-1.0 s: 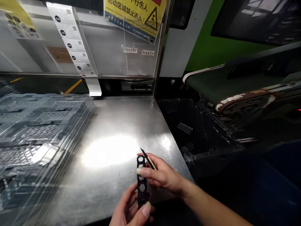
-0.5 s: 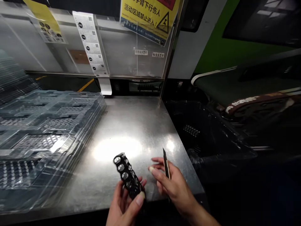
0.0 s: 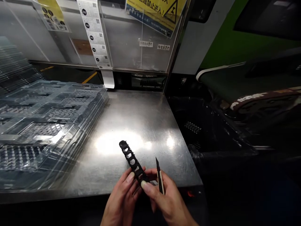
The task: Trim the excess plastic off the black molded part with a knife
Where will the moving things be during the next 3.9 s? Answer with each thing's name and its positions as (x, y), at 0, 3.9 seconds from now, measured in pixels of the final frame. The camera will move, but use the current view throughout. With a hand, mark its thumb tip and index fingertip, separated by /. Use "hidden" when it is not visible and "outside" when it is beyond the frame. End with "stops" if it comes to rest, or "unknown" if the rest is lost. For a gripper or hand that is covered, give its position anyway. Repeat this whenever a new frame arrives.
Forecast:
black molded plastic part with holes: (134, 164) (134, 189)
slim utility knife: (160, 178) (147, 178)
left hand: (131, 174)/(139, 166) (134, 195)/(132, 189)
right hand: (144, 183)/(143, 175) (147, 177)/(154, 186)

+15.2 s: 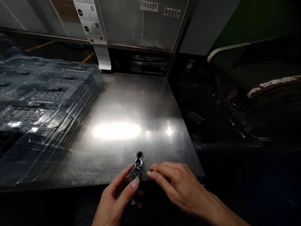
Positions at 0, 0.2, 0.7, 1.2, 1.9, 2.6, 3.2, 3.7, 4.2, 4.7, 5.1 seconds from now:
slim utility knife: (152, 173) (152, 171) (152, 170) (151, 170) (150, 167) (151, 169) (152, 173) (154, 174) (156, 166) (156, 159) (158, 160)
left hand: (138, 175)/(135, 167) (138, 175)/(134, 166) (139, 174)/(134, 166) (138, 174)/(134, 166) (140, 174)/(136, 165) (140, 174)/(138, 164) (142, 175)/(138, 164) stops
right hand: (152, 173)/(150, 179) (153, 171)/(152, 177) (153, 170)/(153, 177) (152, 169)/(156, 177) (151, 166)/(160, 181) (152, 168)/(160, 180) (155, 173)/(158, 178) (156, 177)/(155, 171) (145, 167)/(150, 176) (148, 170)/(148, 174) (147, 168)/(149, 170)

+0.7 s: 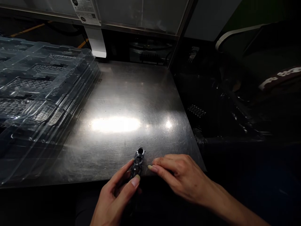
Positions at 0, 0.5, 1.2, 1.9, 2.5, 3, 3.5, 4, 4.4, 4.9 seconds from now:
slim utility knife: (152, 167) (151, 167) (150, 165) (151, 166) (153, 170) (155, 171) (157, 164) (157, 155) (159, 157) (157, 167)
left hand: (139, 173)/(133, 162) (138, 172)/(134, 162) (139, 172)/(136, 161) (139, 172)/(138, 160) (142, 174)/(137, 160) (145, 175)/(138, 161) (143, 177)/(138, 162) (144, 176)/(139, 161) (143, 175)/(139, 161) (142, 173)/(137, 161)
right hand: (154, 167)/(153, 174) (153, 167)/(157, 174) (151, 164)/(161, 179) (153, 165)/(161, 178) (156, 171)/(159, 175) (157, 175)/(156, 168) (145, 165)/(151, 173) (148, 168)/(148, 171) (148, 165)/(150, 168) (160, 166)/(168, 183)

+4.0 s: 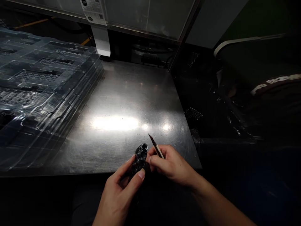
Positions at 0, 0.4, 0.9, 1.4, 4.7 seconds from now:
slim utility knife: (158, 149) (159, 151) (157, 160) (155, 159) (173, 154)
right hand: (148, 160)/(149, 163) (148, 158)/(150, 160) (160, 158)/(167, 175) (159, 161)/(162, 173) (157, 150)/(156, 151)

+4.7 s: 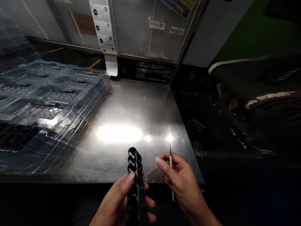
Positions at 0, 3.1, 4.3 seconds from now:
slim utility knife: (171, 164) (167, 161) (155, 160)
right hand: (157, 161)/(157, 162) (166, 151)/(159, 161) (155, 159)/(164, 171)

